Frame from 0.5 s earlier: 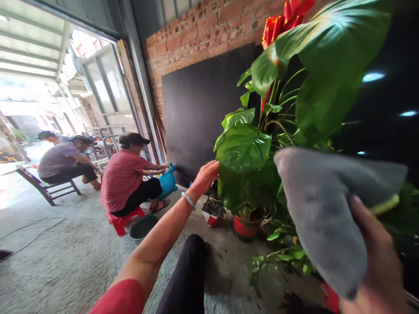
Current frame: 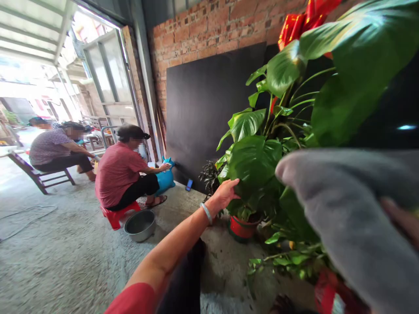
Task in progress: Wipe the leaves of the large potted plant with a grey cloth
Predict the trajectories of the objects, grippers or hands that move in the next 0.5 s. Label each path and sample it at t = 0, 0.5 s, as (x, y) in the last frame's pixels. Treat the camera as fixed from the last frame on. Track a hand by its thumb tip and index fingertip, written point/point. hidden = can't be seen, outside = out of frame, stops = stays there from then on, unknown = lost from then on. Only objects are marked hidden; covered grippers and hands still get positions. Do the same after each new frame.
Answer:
grey cloth: (301, 244) (271, 269)
left hand: (240, 179)/(243, 180) (219, 185)/(216, 179)

